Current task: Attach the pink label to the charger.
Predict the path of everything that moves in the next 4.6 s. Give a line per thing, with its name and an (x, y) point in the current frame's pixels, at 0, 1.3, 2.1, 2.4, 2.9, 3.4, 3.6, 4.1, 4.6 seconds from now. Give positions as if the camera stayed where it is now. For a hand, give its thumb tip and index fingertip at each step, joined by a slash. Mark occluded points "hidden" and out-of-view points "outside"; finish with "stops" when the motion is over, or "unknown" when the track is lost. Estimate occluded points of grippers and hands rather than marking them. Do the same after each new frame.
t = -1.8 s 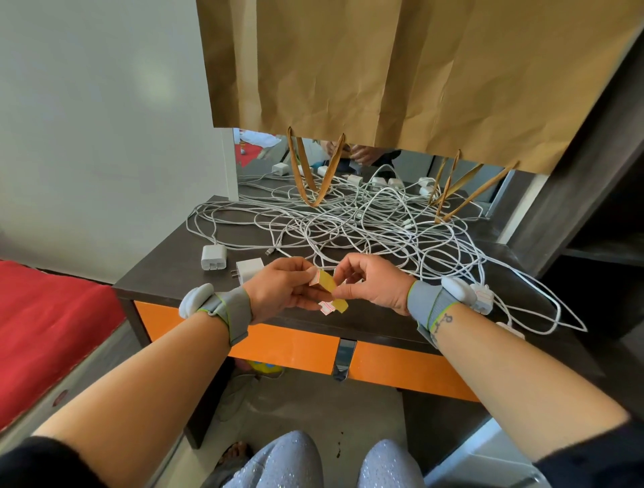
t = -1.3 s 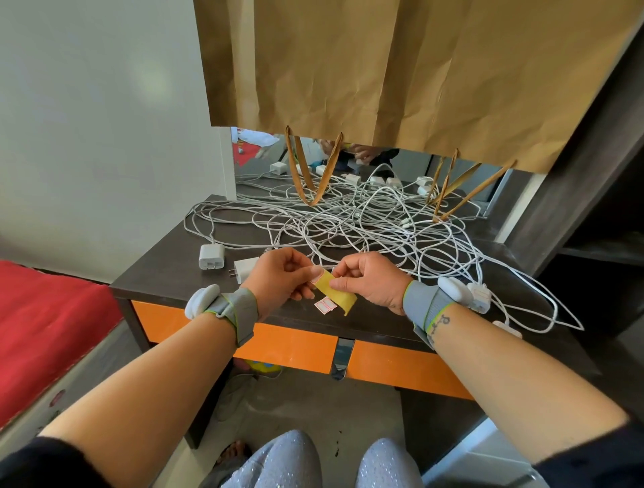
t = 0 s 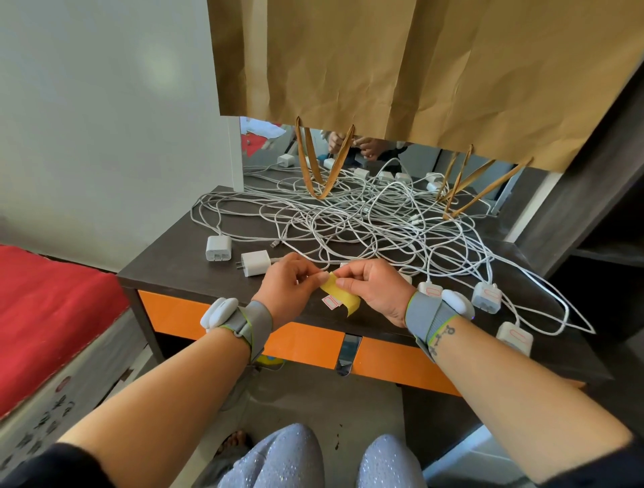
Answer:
yellow backing paper strip: (341, 293) (337, 292) (356, 302) (354, 305) (354, 304) (354, 304) (354, 305) (356, 303) (440, 341)
small pink sticker label: hidden (320, 270) (287, 258) (292, 270) (295, 279) (297, 278) (298, 277) (297, 274) (296, 271)
left hand: (325, 272)/(322, 281) (324, 264)/(317, 281) (281, 247)/(283, 254) (293, 255)/(296, 259) (298, 262)/(301, 263) (289, 273)/(295, 272) (287, 276)/(294, 273) (297, 304)/(297, 272) (376, 329)/(382, 296)
right hand: (334, 281)/(326, 276) (333, 283)/(323, 278) (352, 290)/(351, 293) (351, 292)/(348, 294) (351, 292)/(347, 293) (351, 293)/(347, 294) (351, 292)/(347, 293) (354, 292)/(351, 291) (440, 332)/(438, 331)

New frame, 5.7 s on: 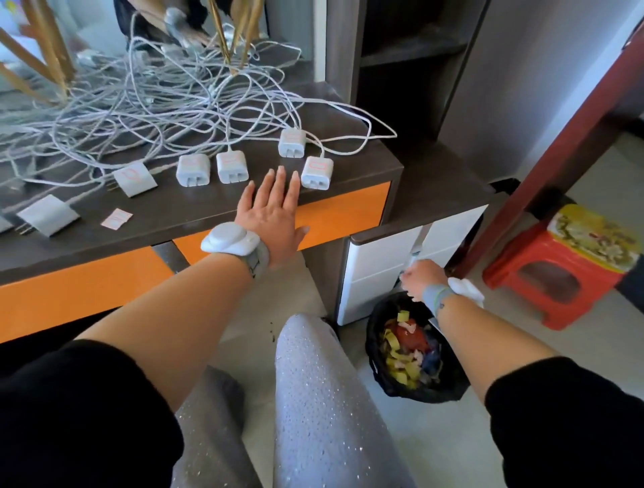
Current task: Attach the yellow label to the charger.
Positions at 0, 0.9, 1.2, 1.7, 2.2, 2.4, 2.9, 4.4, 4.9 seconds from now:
pink label with yellow backing: (117, 218) (114, 219) (112, 217) (90, 205) (70, 199) (65, 199) (57, 200) stops
left hand: (306, 224)/(292, 169) (75, 233)/(71, 221) (76, 225)/(76, 216) (64, 201)/(75, 214) (59, 197)/(63, 213) (52, 196)/(58, 207) (44, 194)/(52, 201) (46, 198)/(45, 197) (48, 197)/(48, 195)
right hand: (405, 274)/(408, 283) (115, 216)/(123, 202) (112, 217)/(114, 209) (97, 208)/(104, 194) (71, 194)/(75, 179) (67, 192)/(74, 184) (61, 189)/(52, 191) (51, 191)/(51, 196) (54, 187)/(54, 197)

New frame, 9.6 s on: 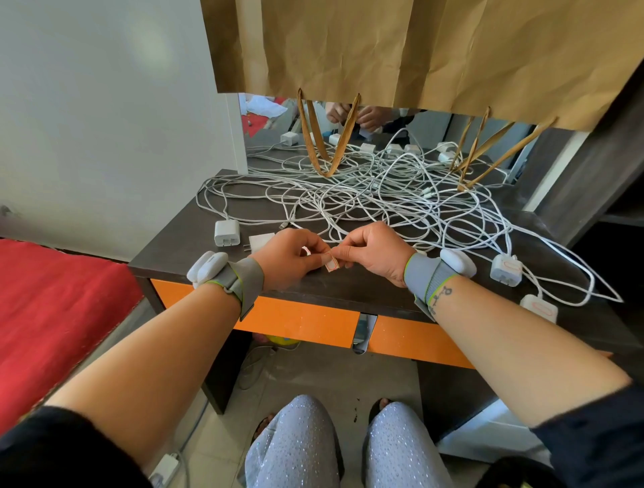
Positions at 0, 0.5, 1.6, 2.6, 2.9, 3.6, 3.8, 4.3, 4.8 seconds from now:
pink label with yellow backing: (332, 263) (330, 262) (317, 249) (313, 238) (322, 243) (330, 245) (327, 243) (323, 238) (327, 242)
left hand: (332, 255)/(331, 260) (332, 254)/(331, 261) (313, 241)/(316, 253) (310, 233)/(310, 253) (317, 239)/(325, 250) (325, 238)/(327, 247) (323, 237)/(326, 244) (319, 230)/(329, 242) (326, 233)/(333, 243)
right hand: (330, 251)/(332, 258) (331, 251)/(330, 256) (331, 249)/(323, 245) (318, 242)/(331, 233) (333, 241)/(329, 233) (337, 240)/(332, 244) (336, 238)/(331, 239) (337, 234)/(332, 234) (336, 240)/(331, 242)

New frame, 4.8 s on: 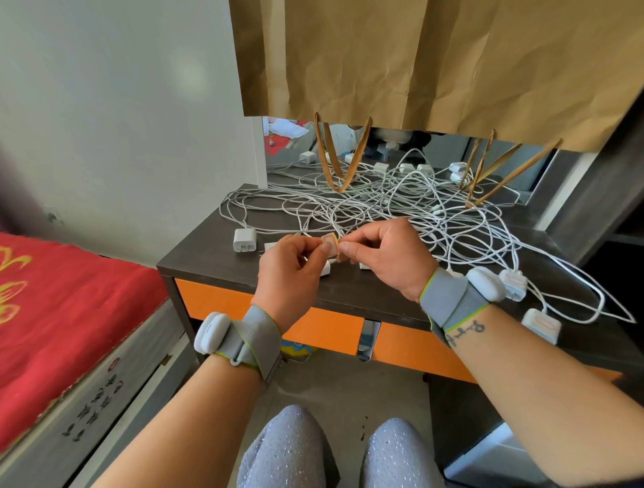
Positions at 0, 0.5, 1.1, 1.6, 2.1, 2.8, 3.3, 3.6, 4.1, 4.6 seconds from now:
pink label with yellow backing: (331, 246) (330, 243) (330, 245) (328, 244) (330, 243) (327, 250) (321, 248) (323, 248) (320, 249) (317, 248)
left hand: (330, 237)/(336, 246) (326, 238)/(334, 247) (323, 243)/(328, 250) (329, 239)/(330, 246) (326, 242)/(329, 250) (327, 236)/(329, 243) (319, 234)/(324, 248) (320, 233)/(324, 249) (318, 236)/(321, 251) (312, 234)/(311, 251)
right hand: (339, 244)/(335, 246) (343, 242)/(336, 245) (336, 240)/(336, 240) (331, 243)/(326, 235) (339, 241)/(331, 240) (329, 254)/(336, 255) (333, 253)/(330, 249) (333, 254)/(331, 250) (333, 255)/(331, 253) (327, 256)/(326, 252)

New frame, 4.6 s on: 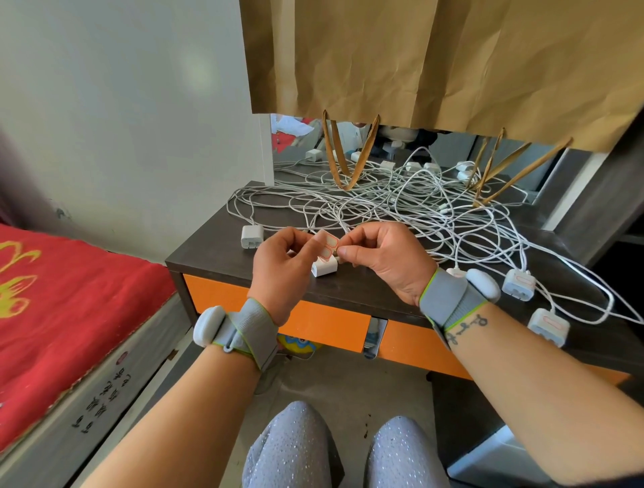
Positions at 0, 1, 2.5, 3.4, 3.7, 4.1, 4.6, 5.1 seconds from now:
pink label with yellow backing: (327, 244) (331, 246) (337, 259) (331, 252) (332, 258) (334, 253) (333, 257) (329, 263)
left hand: (322, 231)/(321, 248) (332, 235)/(328, 246) (334, 251)/(336, 249) (320, 245)/(327, 252) (318, 247)/(324, 253) (321, 250)/(328, 254) (310, 244)/(322, 247) (318, 249)/(322, 256)
right hand: (337, 252)/(336, 248) (335, 250)/(334, 251) (338, 256)/(336, 257) (332, 253)/(333, 257) (333, 253)/(333, 258) (336, 254)/(332, 261) stops

